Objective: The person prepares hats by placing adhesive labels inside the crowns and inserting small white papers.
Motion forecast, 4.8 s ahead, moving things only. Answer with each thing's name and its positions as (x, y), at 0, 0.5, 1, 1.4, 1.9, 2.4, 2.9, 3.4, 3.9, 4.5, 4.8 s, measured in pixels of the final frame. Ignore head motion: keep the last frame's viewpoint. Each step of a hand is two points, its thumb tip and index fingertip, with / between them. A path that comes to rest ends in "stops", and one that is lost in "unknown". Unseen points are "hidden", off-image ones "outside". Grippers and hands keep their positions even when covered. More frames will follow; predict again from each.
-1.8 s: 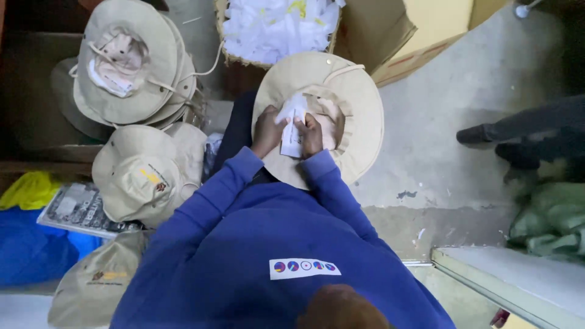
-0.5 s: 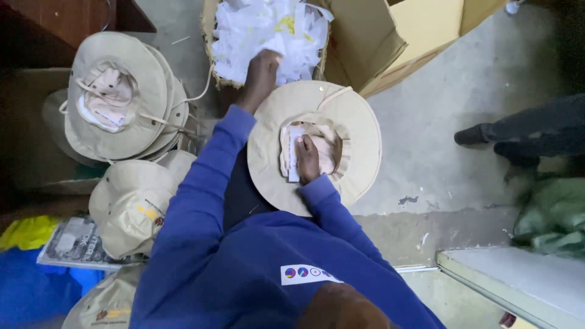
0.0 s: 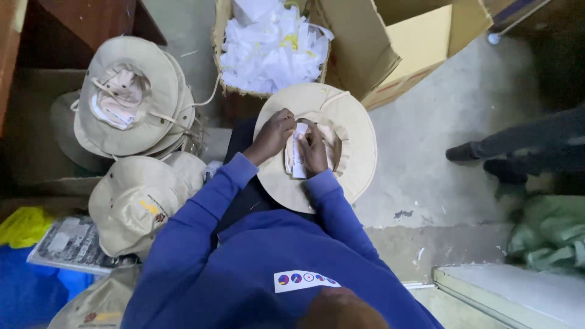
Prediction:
beige bucket hat: (315, 148) (315, 152) (316, 152) (310, 152) (318, 143) (313, 140) (312, 137) (318, 145) (319, 146) (318, 148) (314, 147)
small white paper strips: hidden hidden hidden hidden (283, 138) (283, 138) (270, 148) (281, 140) (289, 139) (293, 136) (279, 136)
left hand: (294, 130)/(293, 128) (296, 136)/(304, 125) (298, 137)/(295, 135) (288, 156)/(289, 156) (243, 133)/(241, 140) (294, 155)/(298, 153) (297, 174)/(300, 150) (298, 158)/(299, 156) (308, 158)/(308, 157) (305, 157)/(307, 160) (284, 136)/(284, 139)
right hand: (298, 133)/(303, 126) (302, 128)/(298, 130) (305, 128)/(301, 134) (296, 131)/(297, 137) (307, 123)/(305, 121) (292, 130)/(299, 128) (294, 130)/(296, 126) (301, 161)/(302, 150) (304, 161)/(306, 154) (314, 151)/(310, 155) (310, 149)/(305, 152)

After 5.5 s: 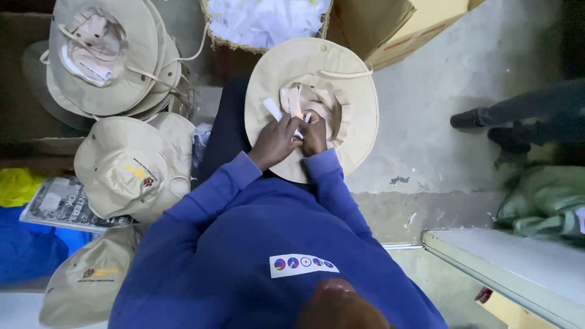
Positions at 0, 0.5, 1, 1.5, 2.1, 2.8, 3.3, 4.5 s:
beige bucket hat: (312, 110) (311, 112) (309, 107) (299, 110) (293, 114) (296, 107) (297, 108) (300, 121)
small white paper strips: (273, 110) (270, 108) (255, 109) (257, 114) (260, 123) (261, 97) (274, 97) (266, 125)
left hand: (300, 141)/(299, 125) (283, 131)/(291, 126) (278, 115)/(274, 121) (278, 134)/(268, 140) (271, 145)/(268, 146) (257, 98)/(262, 100) (270, 95)/(271, 90) (279, 126)/(274, 141)
right hand: (293, 119)/(298, 116) (290, 116)/(295, 117) (280, 115)/(288, 113) (273, 116)/(278, 117) (268, 125)/(272, 122) (273, 101)/(269, 99) (270, 96)/(270, 102) (275, 136)/(276, 139)

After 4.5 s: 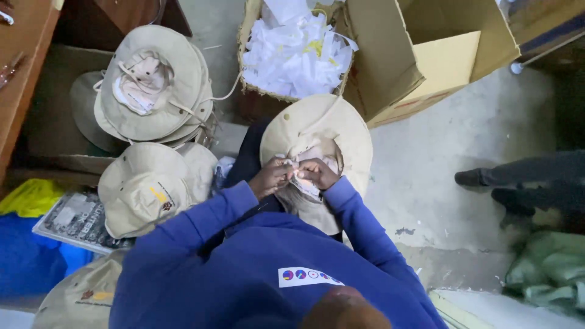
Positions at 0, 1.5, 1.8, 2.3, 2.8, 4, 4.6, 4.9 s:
beige bucket hat: (316, 161) (294, 174) (304, 161) (311, 148) (319, 151) (348, 138) (313, 109) (186, 63)
small white paper strips: (285, 162) (297, 172) (290, 140) (261, 143) (273, 146) hidden hidden hidden
left hand: (296, 164)/(290, 177) (305, 203)/(295, 207) (309, 186)/(316, 185) (307, 155)/(296, 161) (311, 157)/(308, 160) (297, 52)/(306, 36) (268, 117)/(281, 115) (103, 57)/(97, 48)
right hand: (293, 172)/(293, 176) (315, 195)/(312, 201) (347, 153)/(339, 160) (333, 139)/(333, 144) (326, 142)/(325, 143) (364, 117)/(361, 115) (291, 114)/(286, 111) (263, 129)/(255, 120)

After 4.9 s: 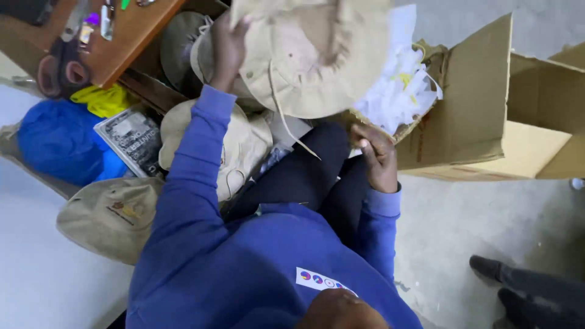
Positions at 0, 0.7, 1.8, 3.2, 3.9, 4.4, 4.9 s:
beige bucket hat: (309, 50) (249, 52) stops
beige bucket hat: (208, 151) (208, 151) (382, 176) (361, 170) (361, 166) stops
bunch of white backing paper strips: hidden hidden (359, 195) (359, 186) (363, 179) (367, 187) (358, 180)
left hand: (249, 17)/(246, 6) (217, 159)/(206, 132) (353, 188)/(373, 183) (346, 186)/(356, 178) (360, 171)/(360, 166) (361, 190)/(372, 182) (362, 170)/(359, 170)
right hand: (362, 142)/(355, 129) (367, 182)/(362, 176) (356, 230)/(353, 225) (381, 186)/(378, 192) (383, 180)/(378, 184) (382, 180)/(377, 184) (379, 177)/(374, 178)

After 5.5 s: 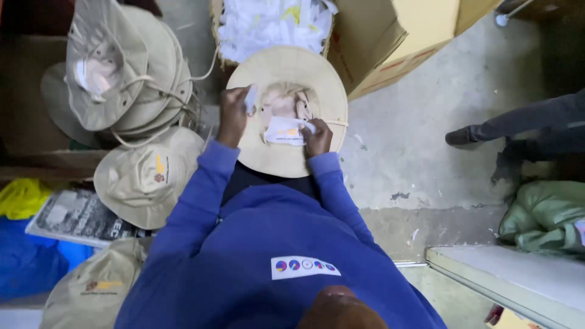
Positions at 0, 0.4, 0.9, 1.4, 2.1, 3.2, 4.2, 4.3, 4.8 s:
bunch of white backing paper strips: (250, 99) (297, 128) (307, 124) (283, 113) (281, 151) (257, 102) (259, 110) (261, 110) (284, 181)
left hand: (261, 88)/(256, 101) (296, 134)/(299, 123) (298, 124)/(298, 123) (288, 113)/(283, 116) (291, 141)/(293, 143) (256, 111)/(247, 104) (258, 119)/(255, 112) (260, 119)/(257, 111) (284, 164)/(287, 168)
right hand: (301, 124)/(307, 121) (301, 125)/(304, 123) (295, 131)/(303, 118) (305, 120)/(311, 118) (306, 116)/(307, 118) (261, 111)/(266, 110) (260, 109)/(257, 102) (259, 110)/(256, 106) (271, 99)/(269, 104)

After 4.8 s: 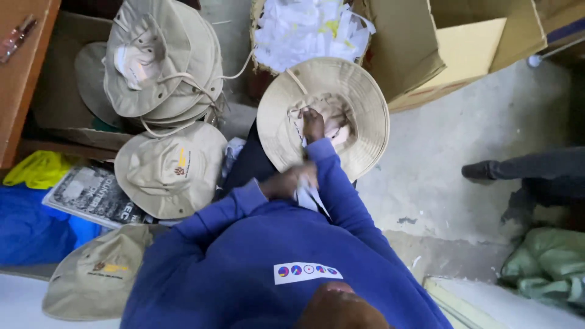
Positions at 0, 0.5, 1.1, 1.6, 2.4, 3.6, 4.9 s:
beige bucket hat: (323, 121) (316, 128) (317, 115) (314, 125) (310, 126) (307, 122) (327, 117)
bunch of white backing paper strips: (308, 194) (304, 123) (329, 174) (273, 128) (296, 140) (307, 139) outside
left hand: (310, 178)/(312, 181) (300, 131)/(296, 122) (331, 170)/(332, 169) (286, 123)/(285, 124) (303, 142)/(299, 135) (297, 140)/(297, 138) outside
right hand: (302, 107)/(300, 112) (295, 136)/(296, 132) (299, 153)/(311, 139) (306, 147)/(304, 145) (310, 136)/(308, 133) (301, 135)/(302, 134) (286, 143)/(304, 112)

